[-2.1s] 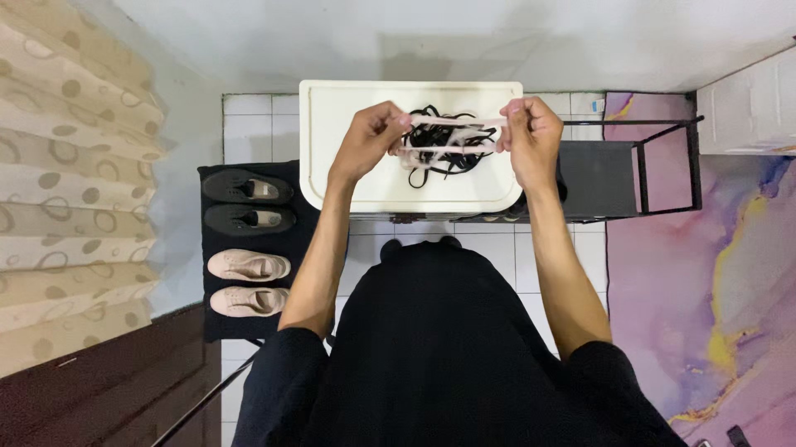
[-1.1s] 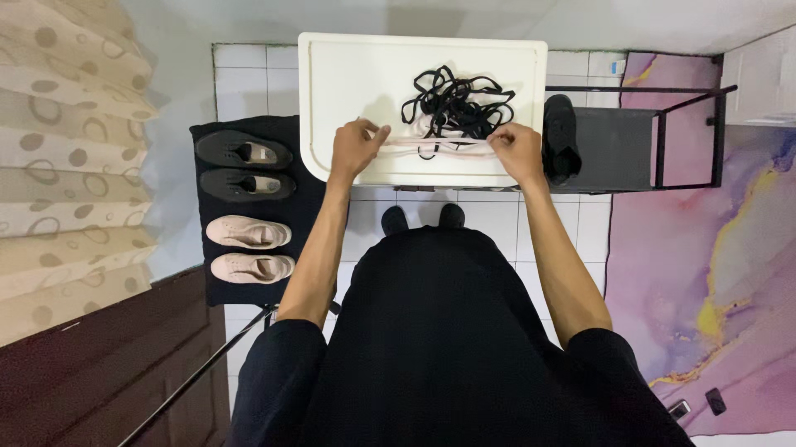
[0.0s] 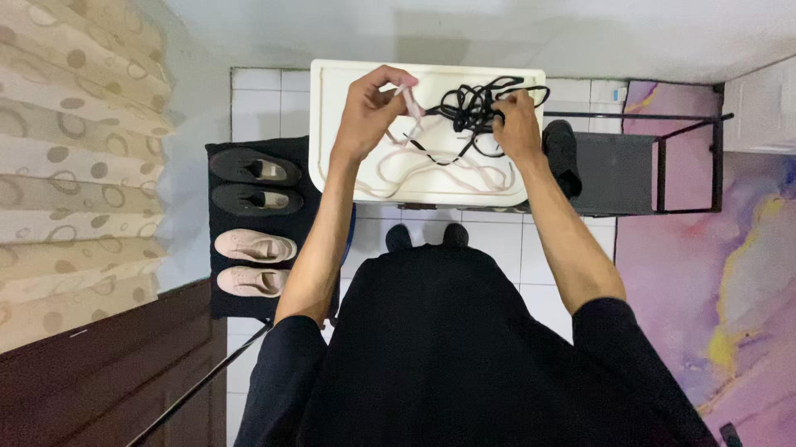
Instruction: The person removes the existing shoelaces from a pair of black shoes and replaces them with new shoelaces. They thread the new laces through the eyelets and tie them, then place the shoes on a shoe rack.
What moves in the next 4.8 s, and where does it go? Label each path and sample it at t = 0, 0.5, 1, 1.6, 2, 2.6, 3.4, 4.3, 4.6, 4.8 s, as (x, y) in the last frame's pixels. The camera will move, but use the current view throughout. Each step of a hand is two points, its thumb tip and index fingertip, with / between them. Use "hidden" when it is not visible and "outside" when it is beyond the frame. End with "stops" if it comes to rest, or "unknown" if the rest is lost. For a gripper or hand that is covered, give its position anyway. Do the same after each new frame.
pale pink shoelaces: (414, 127) (447, 111) (449, 147) (449, 161) (449, 155) (450, 114) (459, 143) (394, 108) (399, 126) (397, 136)
tangle of black shoelaces: (479, 109) (460, 129) stops
left hand: (406, 96)/(414, 85) (442, 97)/(451, 84) (401, 92)/(406, 65) (442, 129)/(430, 120) (430, 128)/(426, 130) (400, 139)/(400, 137) (464, 94)/(475, 94) (222, 20)/(238, 19) (288, 61)/(303, 62) (319, 81)/(333, 85)
right hand: (496, 116)/(493, 105) (460, 103)/(460, 92) (513, 107)/(506, 107) (491, 141)/(494, 141) (487, 145)/(484, 142) (513, 39)/(512, 47) (470, 166)/(470, 163) (486, 136)/(480, 138) (486, 123)/(486, 130) (479, 116)/(483, 110)

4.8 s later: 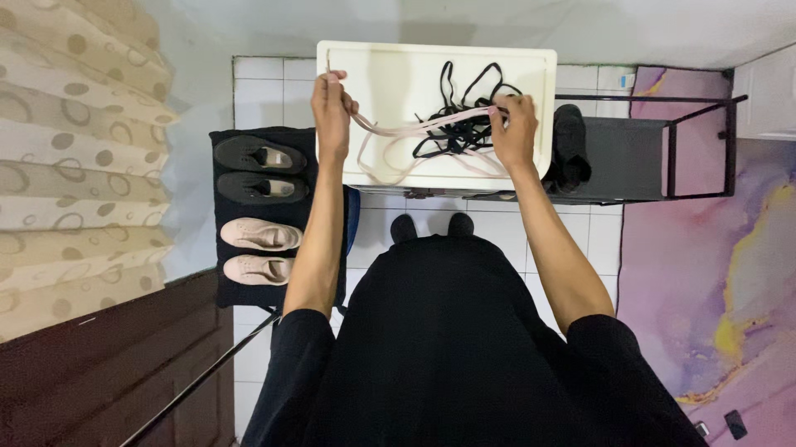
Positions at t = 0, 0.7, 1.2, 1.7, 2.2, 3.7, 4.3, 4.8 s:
pale pink shoelaces: (410, 129) (433, 119) (461, 126) (476, 100) (412, 116) (463, 126) (453, 126) (463, 123)
left hand: (332, 72)/(346, 76) (361, 72)/(371, 61) (438, 107)/(451, 101) (467, 62)/(480, 66) (294, 8)/outside (425, 88)/(430, 99) (468, 108)/(474, 112) (467, 116)/(472, 127)
right hand: (494, 109)/(498, 103) (392, 162)/(389, 159) (479, 124)/(478, 120) (478, 124)/(476, 111) (518, 128)/(515, 132) (595, 112)/(593, 103) (480, 132)/(482, 129) (496, 138)/(496, 123)

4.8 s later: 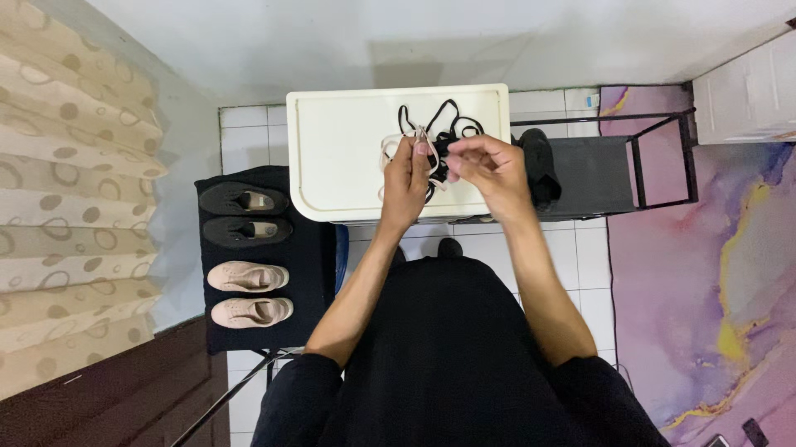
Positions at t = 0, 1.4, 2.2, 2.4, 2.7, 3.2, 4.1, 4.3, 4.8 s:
pale pink shoelaces: (420, 151) (388, 139) (424, 155) (432, 146) (430, 171) (457, 142) (462, 135) (472, 131) (449, 153)
left hand: (423, 145)/(430, 155) (261, 76)/(281, 77) (360, 119)/(365, 126) (352, 119)/(357, 127) (388, 115)/(400, 118) (454, 125)/(464, 146) (451, 135)/(466, 137) (428, 141)/(434, 163) (443, 126)/(441, 154)
right hand: (452, 162)/(451, 149) (459, 155)/(456, 161) (476, 153)/(470, 151) (507, 136)/(504, 131) (467, 169)/(468, 166) (461, 144)/(469, 71) (475, 125)/(472, 116) (526, 97)/(529, 90) (434, 156)/(445, 117)

